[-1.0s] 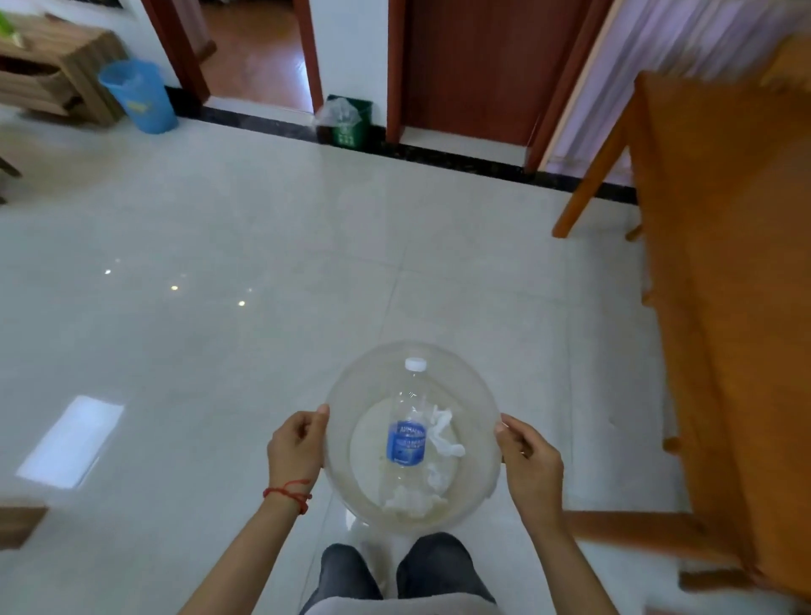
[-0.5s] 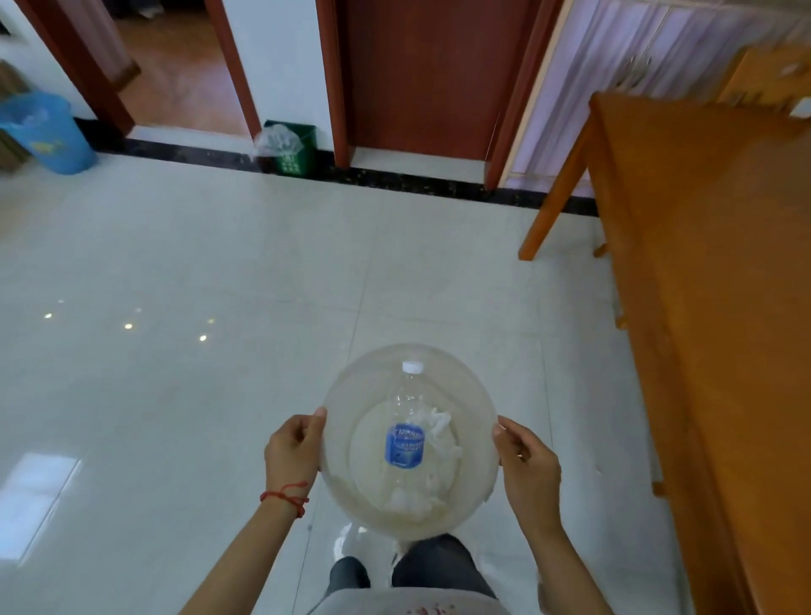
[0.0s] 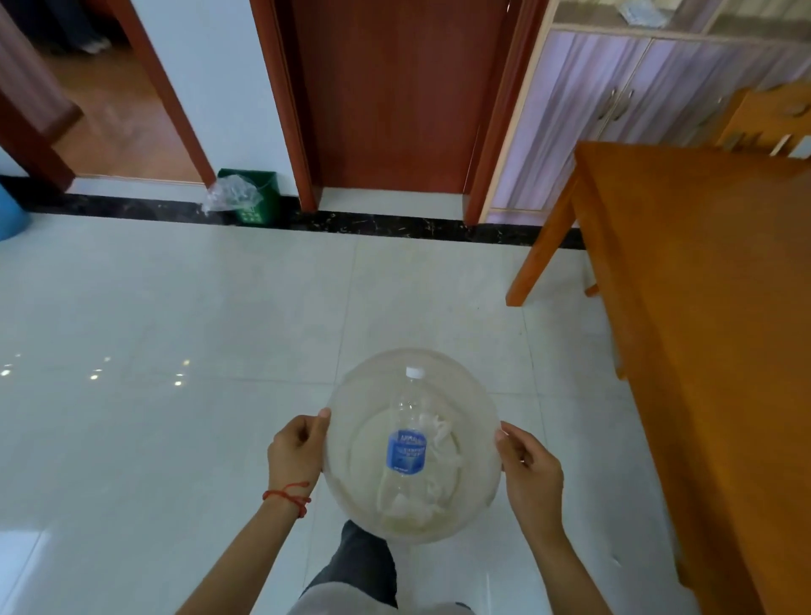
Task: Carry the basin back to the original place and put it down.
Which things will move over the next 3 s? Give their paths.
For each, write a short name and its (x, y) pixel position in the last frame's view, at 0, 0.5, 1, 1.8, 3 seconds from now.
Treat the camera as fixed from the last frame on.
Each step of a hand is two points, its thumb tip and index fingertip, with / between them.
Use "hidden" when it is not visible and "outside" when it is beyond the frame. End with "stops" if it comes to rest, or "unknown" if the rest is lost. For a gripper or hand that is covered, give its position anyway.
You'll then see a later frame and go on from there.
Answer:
translucent plastic basin: (413, 445) (436, 274) (482, 204) (480, 265) (480, 286)
left hand: (322, 408)/(321, 440) (374, 245)/(372, 263) (433, 184)/(435, 193) (453, 246)/(451, 253) (457, 267)/(451, 272)
right hand: (498, 435)/(497, 423) (502, 275)/(503, 272) (532, 207)/(532, 209) (511, 275)/(511, 276) (503, 291)/(507, 295)

